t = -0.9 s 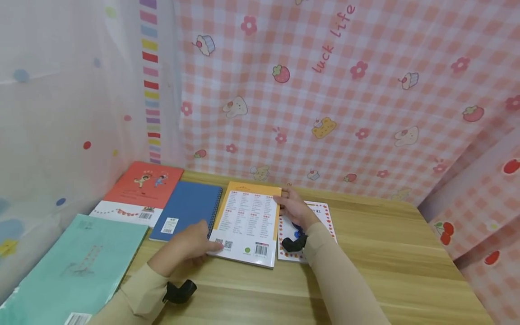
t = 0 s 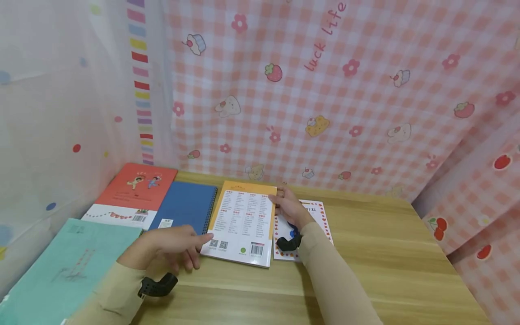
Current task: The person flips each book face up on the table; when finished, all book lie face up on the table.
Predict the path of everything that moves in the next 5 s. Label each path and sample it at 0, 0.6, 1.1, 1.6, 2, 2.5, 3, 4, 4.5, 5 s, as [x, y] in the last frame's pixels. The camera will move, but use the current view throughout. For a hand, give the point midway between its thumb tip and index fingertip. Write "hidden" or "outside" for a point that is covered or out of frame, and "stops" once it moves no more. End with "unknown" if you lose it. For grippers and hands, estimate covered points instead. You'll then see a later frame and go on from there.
orange and white illustrated paperback book: [241, 222] [245, 217] [245, 217] [244, 213] [245, 213] [243, 212] [239, 208] [243, 204] [247, 204] [248, 205]
left hand: [210, 242] [203, 233] [204, 230] [207, 231] [210, 231] [210, 225] [205, 212] [212, 206] [220, 212] [223, 214]

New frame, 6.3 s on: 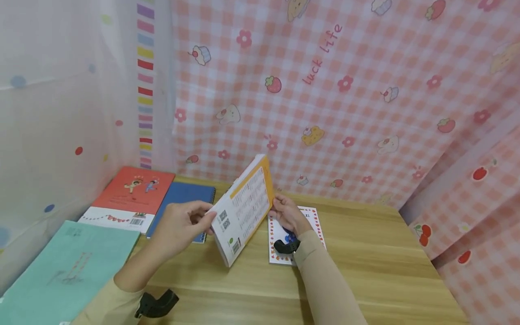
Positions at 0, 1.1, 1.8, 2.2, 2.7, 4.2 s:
left hand: [218, 212] [226, 210] [221, 209] [219, 208] [215, 204] [206, 225]
right hand: [268, 195] [277, 192] [272, 190] [271, 188] [272, 174] [281, 170]

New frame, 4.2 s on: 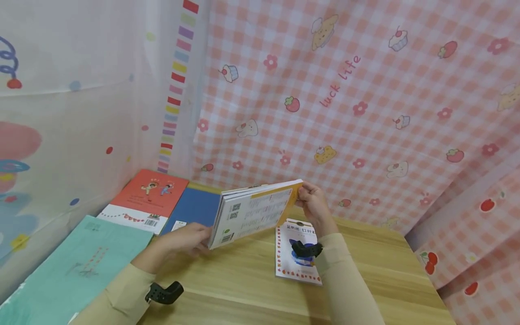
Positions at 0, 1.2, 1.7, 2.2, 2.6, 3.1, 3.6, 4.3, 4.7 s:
orange and white illustrated paperback book: [254, 212] [255, 213] [255, 215] [257, 223] stops
left hand: [218, 231] [222, 242] [223, 238] [226, 235] [226, 234] [224, 230] [224, 230] stops

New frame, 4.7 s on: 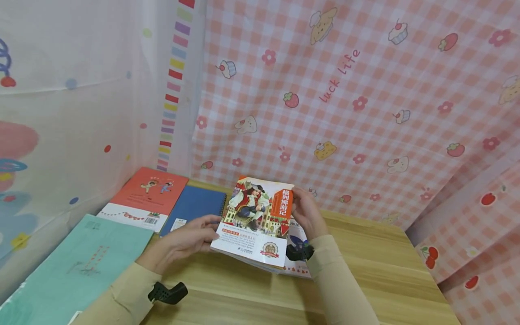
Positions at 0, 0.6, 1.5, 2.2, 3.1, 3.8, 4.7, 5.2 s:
orange and white illustrated paperback book: [256, 222] [254, 221] [251, 224] [251, 230] [252, 233] [250, 232] stops
left hand: [222, 224] [221, 221] [220, 226] [220, 233] [223, 249] [224, 251] [224, 251] [219, 247]
right hand: [287, 186] [287, 189] [284, 192] [281, 196] [279, 199] [275, 203] [271, 203] [246, 190]

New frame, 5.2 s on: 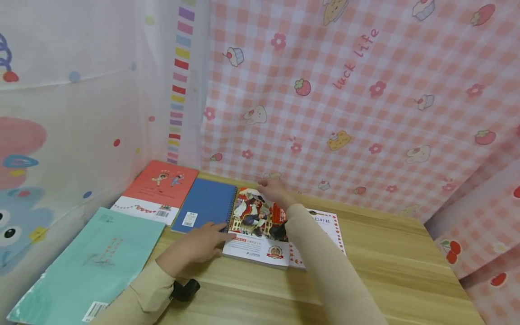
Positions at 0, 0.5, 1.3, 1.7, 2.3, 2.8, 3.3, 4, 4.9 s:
left hand: [229, 241] [195, 234] [187, 231] stops
right hand: [256, 183] [239, 183] [234, 183] [233, 181] [232, 179] [235, 181] [236, 181] stops

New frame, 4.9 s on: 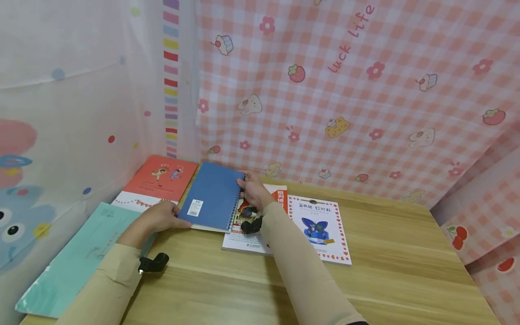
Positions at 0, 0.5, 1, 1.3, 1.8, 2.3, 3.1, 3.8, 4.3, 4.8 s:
blue spiral notebook: [212, 196] [210, 197] [209, 193] [209, 192] [206, 189] [206, 187] [213, 185] [220, 191] stops
left hand: [186, 221] [183, 216] [182, 209] [185, 207] [183, 194] [184, 189] [196, 194] [203, 198] stops

